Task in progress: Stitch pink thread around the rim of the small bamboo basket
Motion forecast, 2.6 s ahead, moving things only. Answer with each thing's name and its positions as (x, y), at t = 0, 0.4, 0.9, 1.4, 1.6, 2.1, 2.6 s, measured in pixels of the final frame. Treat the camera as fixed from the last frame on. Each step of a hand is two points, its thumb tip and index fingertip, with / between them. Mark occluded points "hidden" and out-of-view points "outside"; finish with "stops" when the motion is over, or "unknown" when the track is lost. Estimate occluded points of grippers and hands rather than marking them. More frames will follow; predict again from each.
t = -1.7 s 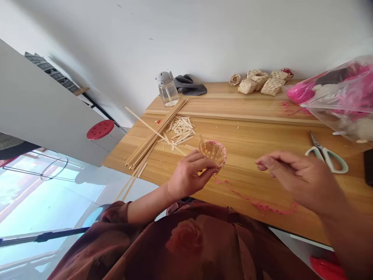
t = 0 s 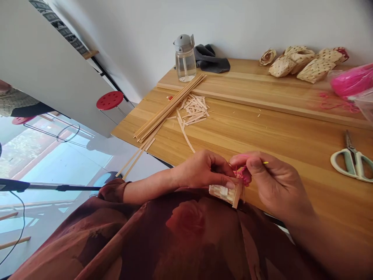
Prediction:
small woven bamboo basket: (228, 191) (232, 201) stops
yellow plastic needle: (263, 163) (267, 167) (267, 167) (258, 165) (254, 165) (242, 167) (246, 160)
pink thread: (244, 176) (248, 182) (247, 183) (244, 183) (244, 183) (243, 185) (242, 181)
left hand: (239, 189)/(233, 184) (240, 194)/(228, 187) (237, 197)/(231, 186) (238, 193)/(235, 193) (241, 197)/(236, 194) (243, 203)/(241, 196) (242, 200)/(237, 194)
right hand: (248, 159)/(232, 165) (252, 160)/(243, 170) (251, 160)/(245, 171) (243, 162)/(236, 170) (241, 162)/(233, 172) (228, 166)/(229, 179) (227, 157)/(230, 170)

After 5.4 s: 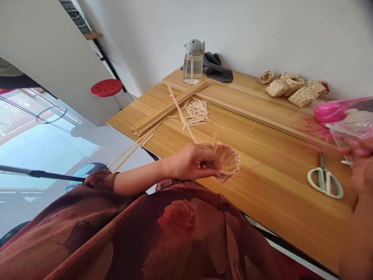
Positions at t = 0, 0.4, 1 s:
small woven bamboo basket: (226, 162) (223, 138) (225, 145)
left hand: (224, 175)/(218, 173) (227, 143)/(218, 142) (231, 149)/(220, 145)

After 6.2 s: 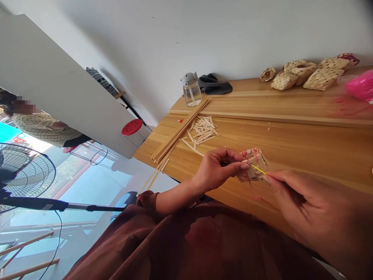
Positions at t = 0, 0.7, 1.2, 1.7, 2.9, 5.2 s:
small woven bamboo basket: (252, 165) (250, 164) (246, 157) (259, 164) (255, 168) (241, 220)
yellow plastic needle: (259, 170) (258, 173) (258, 178) hidden hidden hidden
pink thread: (255, 196) (254, 196) (256, 198) (261, 219) hidden (274, 205)
left hand: (256, 166)/(241, 165) (261, 173)/(243, 168) (255, 177)/(250, 177) (257, 199)/(263, 196) (254, 197)/(256, 190) (249, 227)/(254, 211)
right hand: (271, 184)/(270, 179) (272, 186)/(282, 204) (257, 184)/(256, 186) (263, 191)/(261, 196) (256, 195)/(258, 205) (285, 198)/(278, 183)

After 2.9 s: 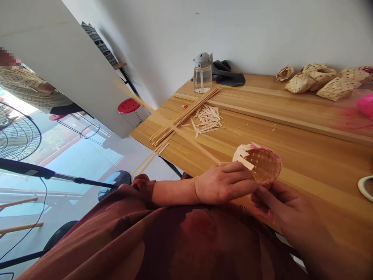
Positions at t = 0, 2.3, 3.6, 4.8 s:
small woven bamboo basket: (258, 165) (238, 210) (241, 214) (247, 216)
pink thread: hidden (267, 201) (256, 192) (262, 192)
left hand: (253, 191)/(255, 185) (246, 217)/(251, 204) (248, 222)/(247, 206) (252, 206)/(256, 208)
right hand: (254, 189)/(253, 199) (282, 196)/(276, 182) (266, 176)/(270, 189) (277, 181)/(288, 201)

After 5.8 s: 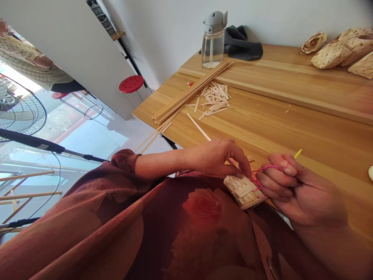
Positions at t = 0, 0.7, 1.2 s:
yellow plastic needle: (297, 155) (318, 158) hidden
pink thread: (265, 169) (278, 160) (267, 175)
left hand: (243, 177)/(251, 182) (245, 180)/(261, 189) (241, 179)/(262, 193)
right hand: (281, 154)/(292, 177) (295, 148)/(301, 170) (270, 179)/(260, 180)

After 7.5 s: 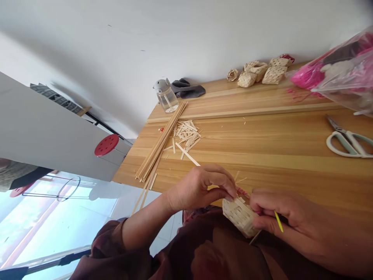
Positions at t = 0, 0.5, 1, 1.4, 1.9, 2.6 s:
small woven bamboo basket: (242, 215) (247, 184) (248, 181) (251, 185) (250, 192) (249, 209)
yellow plastic needle: (279, 222) (271, 225) (264, 228) (266, 243) (270, 256) (277, 273)
pink thread: (242, 193) (255, 183) (268, 174) (276, 181) (273, 187) (265, 200)
left hand: (238, 196)/(238, 201) (229, 191)/(241, 189) (235, 193)/(233, 176) (236, 195)/(238, 185) (232, 203)/(235, 196) (240, 221)/(244, 216)

